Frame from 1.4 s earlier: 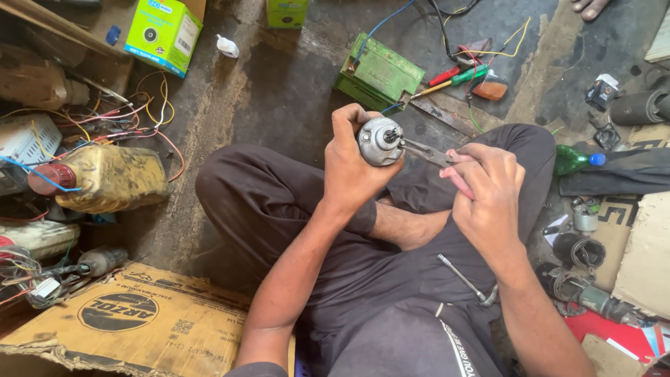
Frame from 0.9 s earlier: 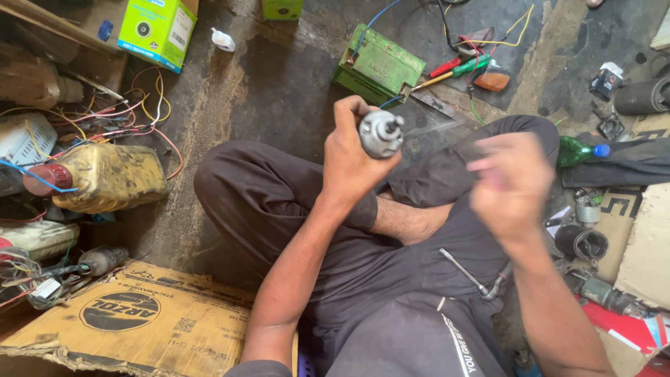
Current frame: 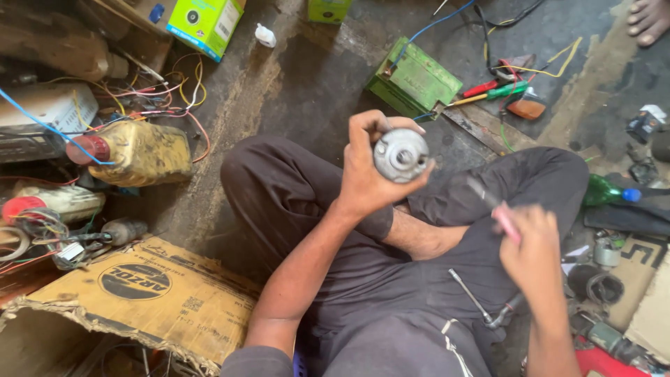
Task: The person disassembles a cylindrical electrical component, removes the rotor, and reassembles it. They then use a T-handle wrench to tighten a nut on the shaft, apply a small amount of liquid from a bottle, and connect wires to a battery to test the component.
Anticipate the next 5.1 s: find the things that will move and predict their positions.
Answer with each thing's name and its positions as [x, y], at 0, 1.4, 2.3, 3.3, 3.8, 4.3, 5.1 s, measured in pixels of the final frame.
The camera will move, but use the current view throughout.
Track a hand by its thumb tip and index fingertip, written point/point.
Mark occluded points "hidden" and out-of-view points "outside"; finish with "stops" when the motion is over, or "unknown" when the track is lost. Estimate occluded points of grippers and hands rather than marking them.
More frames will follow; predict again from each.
grey cylindrical starter motor: [401, 156] [386, 117] [455, 172] [591, 259] [587, 263] [586, 263] [584, 257]
pink-handled pliers: [498, 210] [446, 117] stops
dark grey cloth: [631, 216] [631, 216] [631, 216] outside outside outside outside
left hand: [433, 163]/[386, 124] [407, 126]/[364, 97] [472, 196]/[466, 144] [593, 279]/[599, 235] [583, 282]/[595, 240] [581, 283]/[596, 242] [583, 275]/[589, 232]
right hand: [513, 233]/[498, 213] [492, 212]/[513, 193] [589, 219]/[609, 227] [611, 285]/[623, 275] [600, 288]/[598, 279] [605, 285]/[611, 277] [617, 301]/[619, 288]

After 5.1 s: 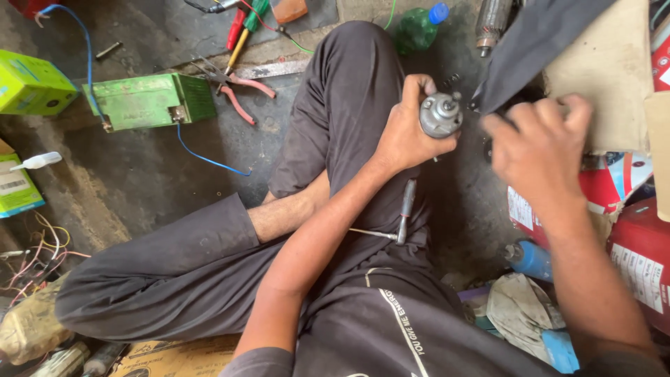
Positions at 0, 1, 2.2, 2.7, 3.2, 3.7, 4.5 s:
grey cylindrical starter motor: [441, 115] [433, 119] [285, 161] [194, 229] [138, 215] [159, 208] [163, 225]
metal socket wrench with dark handle: [398, 229] [398, 229] [373, 228] [277, 118] [248, 172] [222, 202] [251, 157]
dark grey cloth: [536, 47] [542, 67] [500, 74] stops
left hand: [453, 132]/[427, 87] [452, 133]/[423, 89] [301, 147]/[273, 127] [219, 213]/[158, 211] [178, 197]/[129, 182] [196, 194]/[146, 178] [181, 216]/[152, 183]
right hand: [498, 134]/[487, 123] [516, 148]/[533, 143] [373, 242]/[370, 226] [277, 148]/[281, 132] [242, 170]/[230, 162] [222, 210]/[204, 206] [255, 141]/[257, 146]

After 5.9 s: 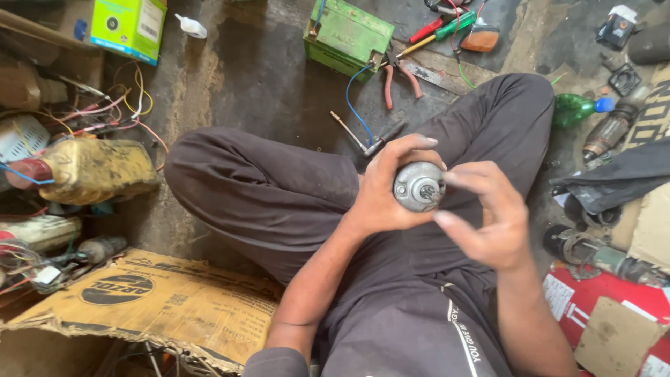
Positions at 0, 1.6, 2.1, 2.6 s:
grey cylindrical starter motor: [419, 186] [484, 220] [483, 237] [490, 264]
right hand: [450, 215]/[458, 189] [507, 230]/[468, 198] [472, 256]/[499, 220] [533, 262]/[553, 217]

